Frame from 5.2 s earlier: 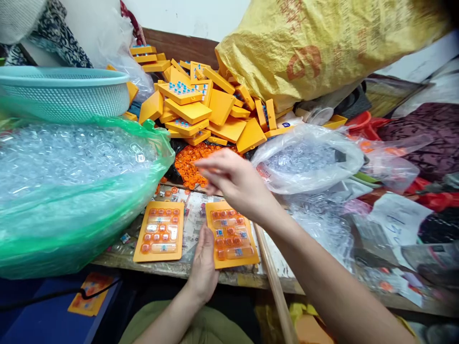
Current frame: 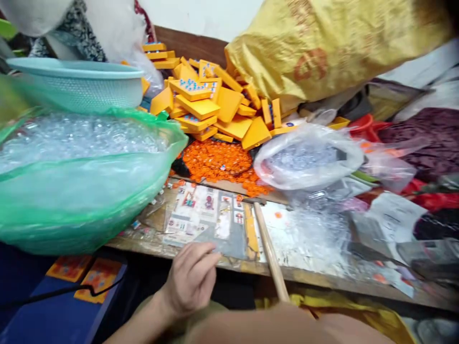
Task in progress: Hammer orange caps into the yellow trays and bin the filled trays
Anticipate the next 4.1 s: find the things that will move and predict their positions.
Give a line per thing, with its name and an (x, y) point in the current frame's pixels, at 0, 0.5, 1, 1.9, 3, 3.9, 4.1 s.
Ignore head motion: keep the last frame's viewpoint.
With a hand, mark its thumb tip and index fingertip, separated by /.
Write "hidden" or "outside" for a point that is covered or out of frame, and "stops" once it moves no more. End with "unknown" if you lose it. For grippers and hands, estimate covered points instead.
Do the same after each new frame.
yellow tray with blue studs: (255, 133) (255, 133) (263, 136) (217, 221) (231, 224) stops
wooden-handled hammer: (270, 250) (270, 250) (270, 250) (270, 250) (280, 242) (250, 227) (244, 227)

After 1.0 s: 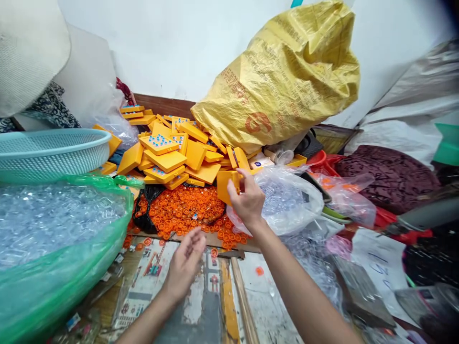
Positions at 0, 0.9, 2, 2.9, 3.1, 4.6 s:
yellow tray with blue studs: (227, 186) (185, 297) (196, 308) stops
wooden-handled hammer: (243, 301) (243, 301) (264, 320) (218, 309) (214, 306) (237, 315)
left hand: (201, 237)/(200, 228) (171, 334)/(164, 304) (204, 245)/(211, 242) (184, 276)/(188, 247) (182, 276)/(185, 246) (196, 277)/(200, 249)
right hand: (232, 183)/(235, 171) (273, 263)/(261, 266) (249, 298)/(251, 280) (218, 320)/(208, 282) (215, 316)/(202, 281) (233, 321)/(226, 285)

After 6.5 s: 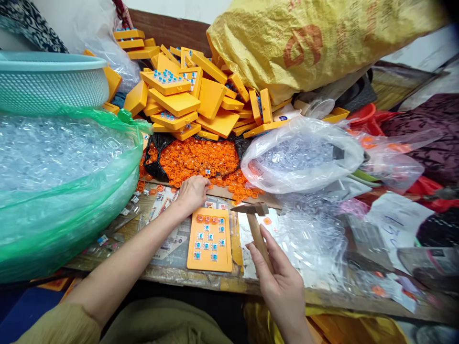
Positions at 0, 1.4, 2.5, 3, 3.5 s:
wooden-handled hammer: (263, 248) (255, 254) (246, 262) (267, 259) (256, 267)
left hand: (206, 189)/(211, 188) (223, 212)/(223, 196) (205, 229)/(213, 212) (217, 229)/(224, 207) (219, 228)/(227, 208)
right hand: (253, 247)/(257, 227) (248, 253)/(245, 231) (240, 266)/(238, 240) (256, 263)/(261, 239) (251, 267)/(247, 242)

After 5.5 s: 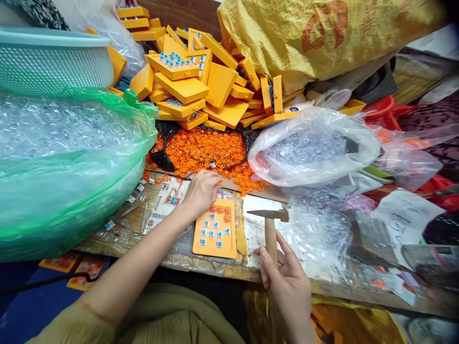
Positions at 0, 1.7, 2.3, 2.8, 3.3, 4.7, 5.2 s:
wooden-handled hammer: (272, 254) (265, 253) (253, 258) (246, 271) (248, 267) (270, 259) (268, 259)
left hand: (218, 187)/(224, 187) (217, 172)/(223, 172) (185, 213)/(192, 211) (208, 235)/(215, 219) (209, 232)/(214, 213) (201, 173)/(205, 177) (204, 180)/(207, 180)
right hand: (263, 251)/(275, 231) (255, 248)/(267, 229) (246, 259)/(250, 238) (246, 278)/(242, 251) (245, 272)/(242, 247) (257, 257)/(272, 236) (256, 257)/(270, 236)

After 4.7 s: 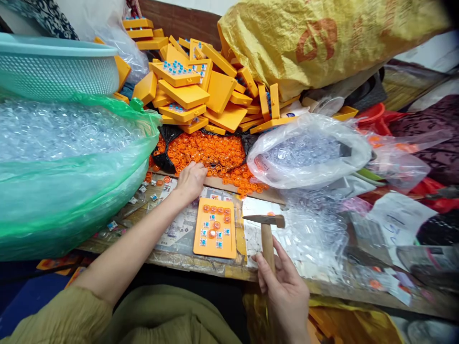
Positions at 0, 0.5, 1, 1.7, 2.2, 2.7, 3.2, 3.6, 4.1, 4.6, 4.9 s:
wooden-handled hammer: (269, 258) (267, 259) (265, 260) (246, 269) (263, 258) (264, 269) (267, 275) (266, 276) (273, 268) (266, 273) (261, 272)
small orange cap: hidden hidden (183, 222) (201, 232) stops
left hand: (202, 175)/(206, 179) (205, 181)/(208, 181) (186, 223)/(192, 214) (203, 232)/(210, 211) (212, 196)/(216, 196) (187, 219)/(190, 220) (219, 235)/(229, 222) (218, 236)/(228, 219) (192, 197)/(195, 197) (189, 206)/(198, 201) (186, 206)/(193, 203)
right hand: (257, 256)/(271, 236) (255, 256)/(269, 237) (256, 256)/(267, 236) (241, 275)/(238, 248) (253, 257)/(264, 235) (256, 271)/(261, 250) (258, 282)/(263, 255) (255, 281)/(255, 255) (263, 269)/(271, 250) (258, 274)/(263, 253) (252, 274)/(256, 252)

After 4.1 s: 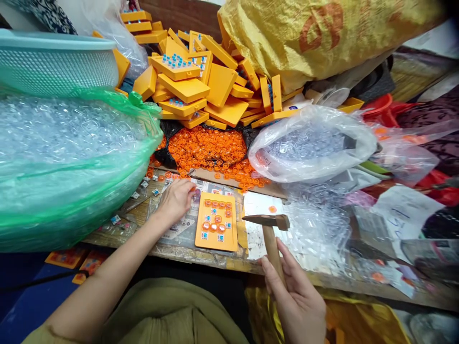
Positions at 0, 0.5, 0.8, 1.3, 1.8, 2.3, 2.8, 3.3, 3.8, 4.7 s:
wooden-handled hammer: (274, 259) (267, 264) (262, 263) (259, 265) (257, 267) (258, 268) (253, 271) (252, 276) (264, 261) (279, 242)
small orange cap: hidden hidden hidden (191, 204) (194, 212) (197, 221) (201, 234) (200, 235) (204, 235) hidden
left hand: (193, 191)/(196, 191) (190, 200)/(199, 195) (188, 201)/(194, 197) (189, 206)/(196, 203) (194, 211)/(187, 221) (194, 201)/(200, 204) (200, 235)/(210, 211) (202, 237)/(203, 207) (206, 218)/(204, 199) (212, 213)/(198, 192)
right hand: (264, 261)/(272, 242) (259, 265)/(264, 245) (253, 266)/(258, 245) (251, 268)/(254, 246) (250, 274)/(254, 249) (249, 273)/(254, 250) (244, 278)/(247, 252) (243, 279)/(243, 254) unknown

